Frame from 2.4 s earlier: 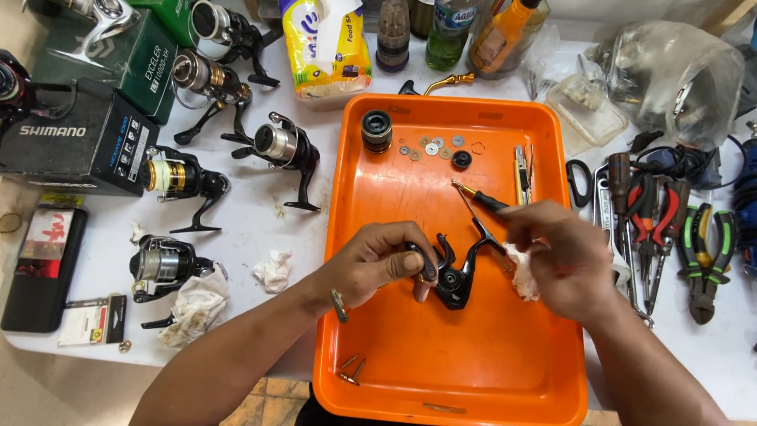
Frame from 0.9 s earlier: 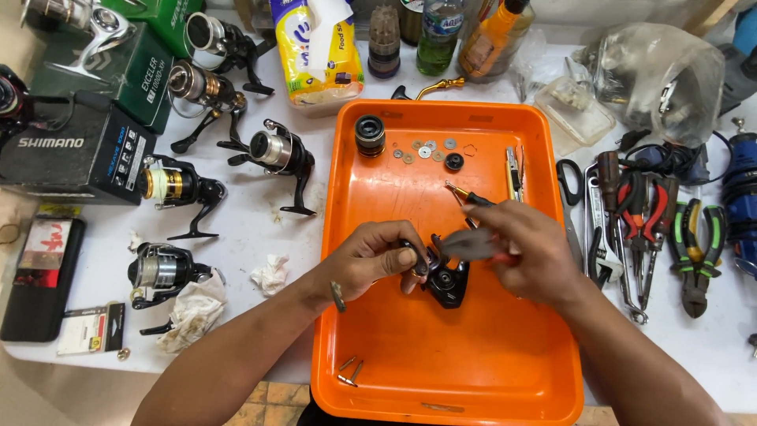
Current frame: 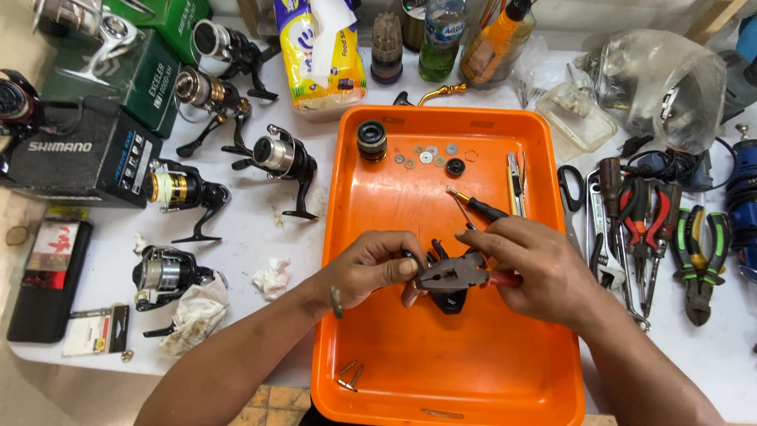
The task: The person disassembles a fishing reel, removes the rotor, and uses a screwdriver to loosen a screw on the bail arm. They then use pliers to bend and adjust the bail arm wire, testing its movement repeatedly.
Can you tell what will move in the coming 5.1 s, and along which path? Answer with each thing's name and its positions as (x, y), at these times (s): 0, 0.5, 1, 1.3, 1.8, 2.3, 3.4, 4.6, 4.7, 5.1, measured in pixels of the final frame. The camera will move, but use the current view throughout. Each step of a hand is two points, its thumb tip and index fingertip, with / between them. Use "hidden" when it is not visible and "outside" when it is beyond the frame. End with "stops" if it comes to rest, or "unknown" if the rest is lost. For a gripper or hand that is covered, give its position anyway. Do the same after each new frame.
gold wire bail arm with dark end pieces: (378, 286) (373, 285) (373, 284) (374, 285) (373, 286) (369, 285) (369, 287) (364, 239) (366, 238) (373, 241)
large red-handled combination pliers: (479, 277) (518, 259) (468, 274) (473, 274) (497, 270) (541, 258) (495, 271) (628, 149) (657, 148) (712, 189)
left hand: (415, 266)/(427, 277) (407, 259)/(422, 271) (404, 258)/(419, 271) (409, 263)/(422, 275) (408, 258)/(423, 272) (404, 253)/(421, 267) (403, 256)/(416, 272) (382, 197)/(389, 218) (385, 198)/(395, 215) (395, 207)/(397, 219)
right hand: (501, 256)/(462, 236) (513, 249)/(476, 216) (495, 258)/(454, 232) (492, 259)/(459, 233) (507, 256)/(468, 226) (510, 250)/(487, 224) (501, 253)/(470, 225) (609, 174)/(625, 142) (638, 170)/(673, 137) (689, 206)/(735, 187)

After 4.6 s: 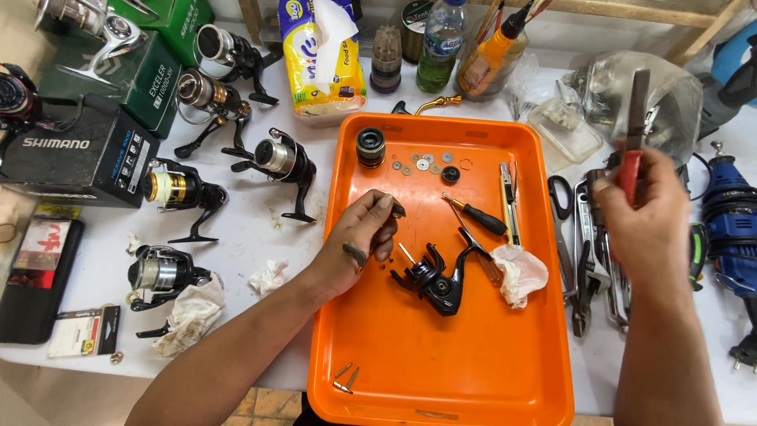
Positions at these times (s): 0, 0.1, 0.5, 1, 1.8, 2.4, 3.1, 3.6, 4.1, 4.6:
gold wire bail arm with dark end pieces: (370, 240) (373, 239) (379, 242) (386, 246) (385, 235) (388, 261) (367, 277) (425, 280) (448, 281) (454, 277)
large red-handled combination pliers: (633, 154) (654, 154) (694, 197) (653, 197) (605, 196) (610, 208) (608, 224) stops
left hand: (388, 200)/(394, 220) (391, 200)/(400, 217) (401, 210)/(402, 221) (406, 214)/(416, 215) (380, 202)/(405, 209) (375, 214)/(400, 222) (372, 226)/(402, 236) (405, 257)/(436, 232) (422, 268)/(432, 235) (429, 284)/(431, 236)
right hand: (603, 182)/(618, 152) (629, 179)/(661, 150) (674, 215)/(715, 198) (639, 218)/(670, 204) (578, 208)/(603, 196) (591, 215)/(627, 225) (584, 224)/(638, 223) (586, 183)/(602, 187) (484, 303)/(477, 278) (491, 293)/(478, 259)

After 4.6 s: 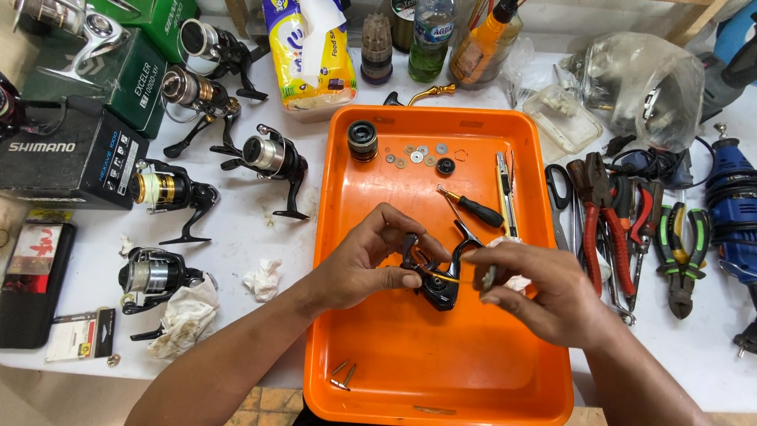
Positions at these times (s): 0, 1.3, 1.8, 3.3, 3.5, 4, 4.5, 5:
gold wire bail arm with dark end pieces: (445, 276) (461, 243) (459, 241) (412, 262) (417, 264) (411, 266) (409, 286) (408, 311)
small red-and-black-handled pliers: (635, 222) (635, 222) (635, 222) (635, 222) (635, 222) (635, 222) (649, 209) (597, 219)
left hand: (419, 284)/(420, 233) (421, 250)/(418, 235) (413, 249)/(410, 241) (412, 229)/(414, 222) (411, 230)/(413, 224) (404, 227)/(408, 227) (416, 249)/(422, 244) (414, 263)/(428, 255)
right hand: (483, 291)/(469, 256) (475, 304)/(443, 300) (451, 307)/(455, 290) (535, 228)/(540, 206) (654, 179)/(673, 183) (661, 195)/(690, 205) (640, 176)/(665, 173) (619, 179)/(631, 163)

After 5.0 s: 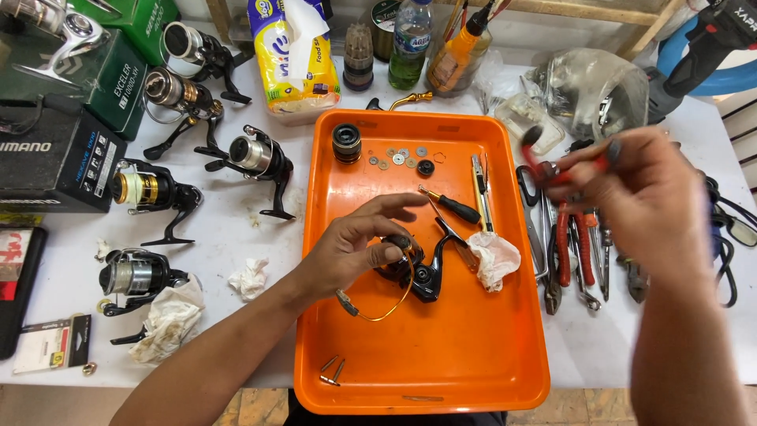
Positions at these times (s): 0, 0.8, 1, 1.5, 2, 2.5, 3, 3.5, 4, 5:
gold wire bail arm with dark end pieces: (396, 298) (403, 304) (399, 303) (380, 309) (384, 313) (379, 309) (379, 317) (380, 320) (384, 330) (385, 328)
small red-and-black-handled pliers: (565, 166) (433, 229) (432, 230) (465, 224) (448, 255) (442, 261) (446, 272) (445, 280) stops
left hand: (401, 253)/(414, 246) (416, 260)/(420, 259) (414, 263)/(421, 260) (399, 239)/(413, 246) (403, 260)/(407, 277) (414, 273)/(416, 240) (411, 285)/(417, 267) (414, 287)/(417, 271) (404, 280)/(435, 286) (398, 280)/(437, 289)
right hand: (581, 174)/(590, 158) (465, 260)/(414, 201) (447, 235)/(422, 197) (473, 234)/(438, 196) (465, 261)/(415, 243) (463, 271)/(426, 255) (462, 281)/(425, 261) (466, 297)/(434, 287) (470, 311)/(457, 299) (467, 300)/(450, 297)

